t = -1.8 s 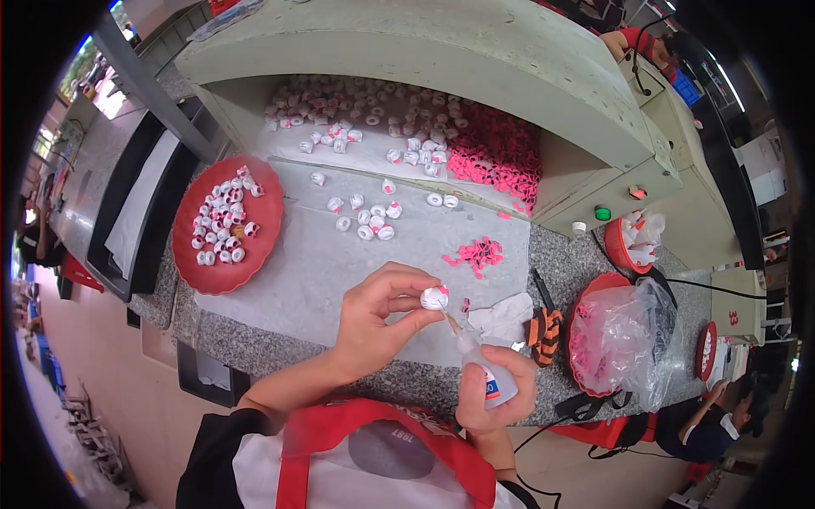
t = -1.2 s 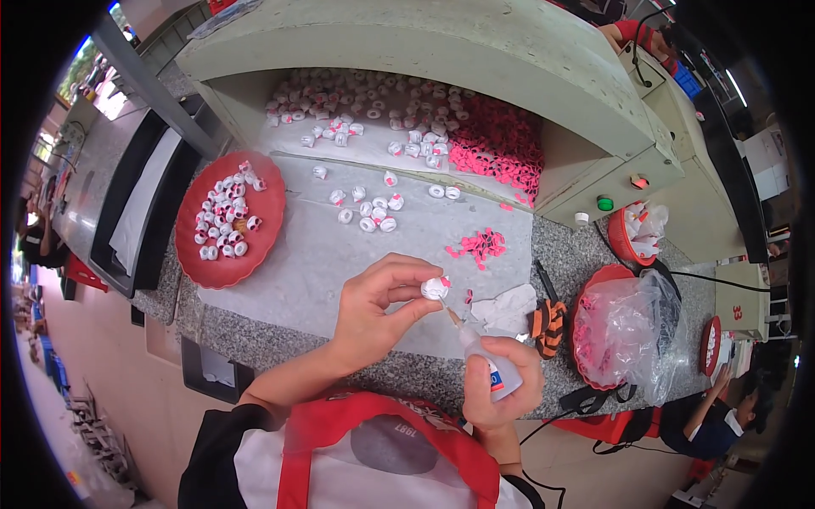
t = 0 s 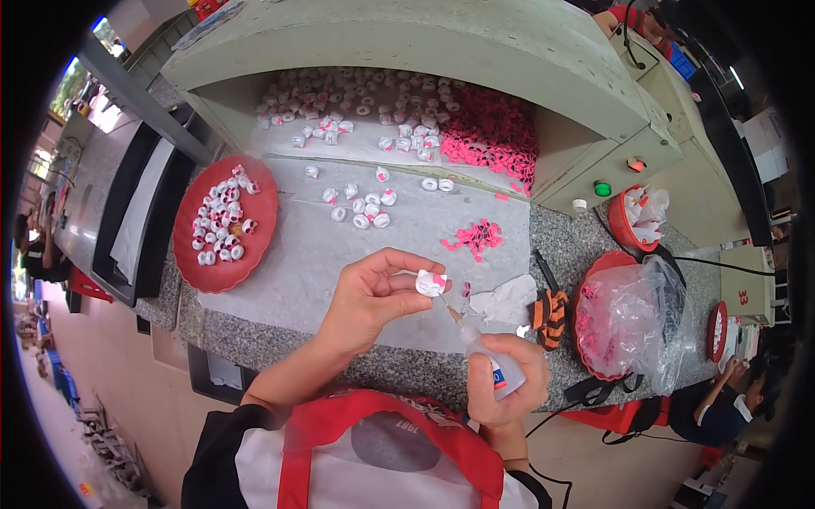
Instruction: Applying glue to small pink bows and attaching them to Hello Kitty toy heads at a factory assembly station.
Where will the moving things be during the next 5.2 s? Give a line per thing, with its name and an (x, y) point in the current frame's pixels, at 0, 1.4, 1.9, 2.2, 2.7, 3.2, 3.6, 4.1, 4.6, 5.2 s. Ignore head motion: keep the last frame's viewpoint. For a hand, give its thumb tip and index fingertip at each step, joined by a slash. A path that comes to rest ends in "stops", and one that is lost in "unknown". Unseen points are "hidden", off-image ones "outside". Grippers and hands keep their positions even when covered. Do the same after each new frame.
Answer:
clear glue bottle: (494, 364) (478, 310) (479, 311) (480, 309) (480, 317) (488, 307) (473, 296) (487, 298) (514, 297) (504, 296)
white Hello Kitty toy head: (430, 282) (426, 282) (432, 287) (432, 286) (436, 286) (437, 302) (334, 246) hidden hidden hidden
white Hello Kitty toy head: (381, 220) (381, 220) (381, 220) (381, 220) (381, 220) (381, 220) (381, 220) (398, 233) (414, 246) (438, 281)
small pink and black bow piece: (466, 290) (426, 290) (438, 291) (438, 290) (438, 291) (439, 294) hidden hidden hidden hidden
left hand: (426, 302)/(427, 265) (419, 294)/(424, 267) (422, 301)/(431, 273) (423, 298)/(431, 275) (425, 295)/(431, 269) (425, 318)/(426, 292) (331, 259)/(326, 240) (386, 228)/(394, 215) (398, 243)/(411, 224) (420, 267)/(451, 258)
right hand: (472, 356)/(492, 338) (436, 299)/(444, 291) (437, 301)/(446, 279) (440, 300)/(445, 280) (448, 301)/(457, 280) (442, 310)/(448, 292) (443, 288)/(450, 285) (471, 296)/(485, 291) (493, 297)/(506, 283) (500, 301)/(505, 271)

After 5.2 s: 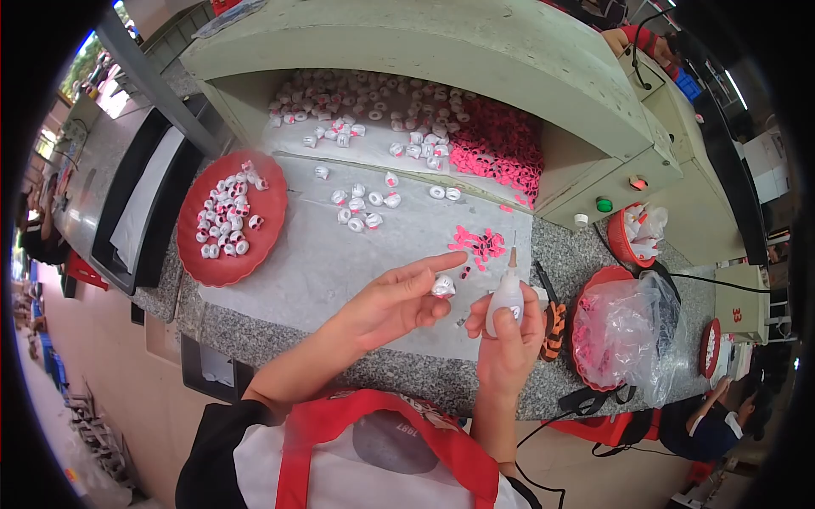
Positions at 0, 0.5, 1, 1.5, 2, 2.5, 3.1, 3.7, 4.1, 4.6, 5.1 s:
clear glue bottle: (507, 303) (511, 357) (492, 362) (485, 365) (483, 364) (488, 366) (492, 369) (497, 350) (478, 272) (472, 320) (479, 320)
white Hello Kitty toy head: (443, 286) (437, 284) (434, 289) (433, 288) (432, 289) (431, 287) (430, 290) (426, 278) (405, 268) (426, 286) (435, 293)
small pink and black bow piece: (465, 272) (465, 272) (465, 272) (465, 272) (465, 272) (465, 272) (465, 272) (465, 272) (448, 282) (425, 295) (441, 297)
left hand: (428, 272)/(457, 265) (436, 299)/(439, 263) (431, 305)/(431, 272) (429, 303)/(430, 274) (429, 303)/(432, 275) (428, 305)/(424, 272) (425, 310)/(424, 272) (420, 296)/(421, 262) (404, 284)/(402, 255) (421, 297)/(427, 270) (424, 303)/(433, 277)
right hand: (503, 307)/(508, 279) (501, 357)/(524, 330) (479, 358)/(495, 339) (472, 357)/(486, 340) (472, 352)/(483, 337) (471, 356)/(486, 339) (471, 356)/(495, 339) (473, 346)/(490, 327) (467, 277)/(479, 271) (430, 304)/(435, 296) (437, 309)/(449, 289)

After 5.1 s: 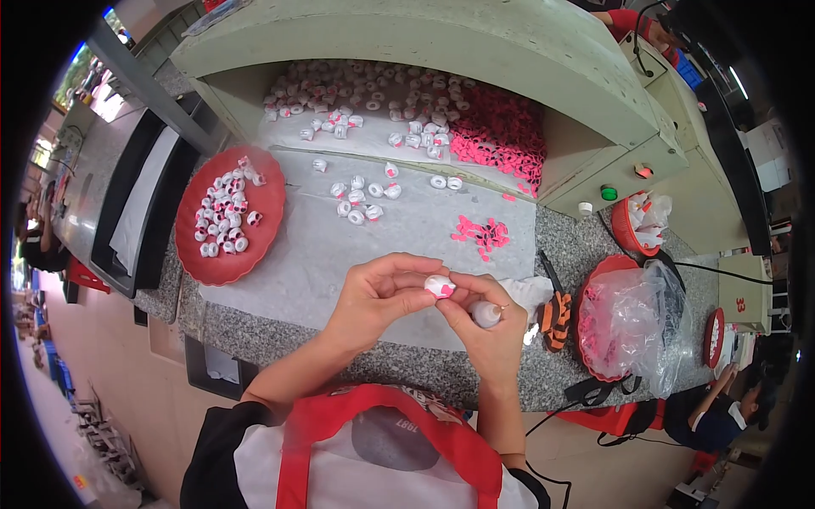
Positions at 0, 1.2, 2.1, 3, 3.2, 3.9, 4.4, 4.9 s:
clear glue bottle: (485, 313) (492, 315) (483, 290) (496, 349) (490, 351) (495, 354) stops
white Hello Kitty toy head: (355, 216) (355, 216) (382, 219) (438, 269) stops
left hand: (429, 296)/(437, 269) (426, 313)/(430, 288) (383, 227)/(382, 215) (432, 286)/(431, 252) (433, 286)/(435, 253) (427, 287)/(434, 255) (428, 290)/(428, 251) (426, 291)/(428, 251)
right hand: (442, 302)/(453, 281) (447, 307)/(455, 287) (469, 300)/(492, 273) (479, 348)/(497, 324) (474, 349)/(492, 325) (476, 346)/(494, 327) (475, 348)/(500, 326) (479, 353)/(498, 331)

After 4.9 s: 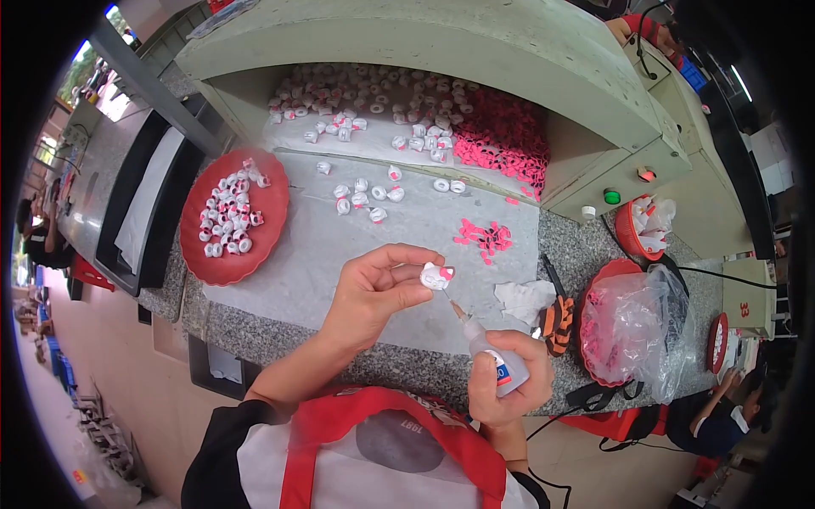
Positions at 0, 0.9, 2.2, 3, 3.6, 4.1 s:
clear glue bottle: (497, 363) (524, 302) (499, 315) (488, 312) (495, 320) (439, 290)
white Hello Kitty toy head: (437, 275) (423, 263) (446, 288) (442, 288) (451, 308) (374, 258)
left hand: (426, 294)/(430, 255) (419, 280)/(421, 251) (435, 301)/(445, 272) (434, 296)/(444, 275) (438, 316)/(441, 285) (370, 269)/(370, 249)
right hand: (478, 356)/(498, 335) (521, 298)/(520, 288) (462, 299)/(469, 293) (450, 298)/(458, 288) (453, 313)/(469, 292) (404, 288)/(415, 278)

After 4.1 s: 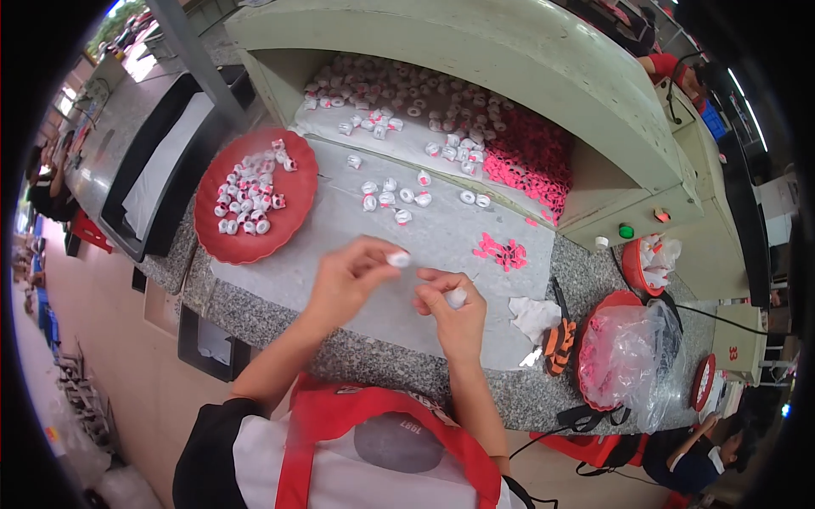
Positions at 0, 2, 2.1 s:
clear glue bottle: (455, 298) (509, 370) (508, 368)
white Hello Kitty toy head: (402, 216) (462, 291) (462, 290)
left hand: (390, 268)/(393, 249) (457, 301)/(465, 276) (457, 301)/(465, 276)
right hand: (421, 291)/(432, 283) (493, 357)/(507, 345) (492, 357)/(506, 345)

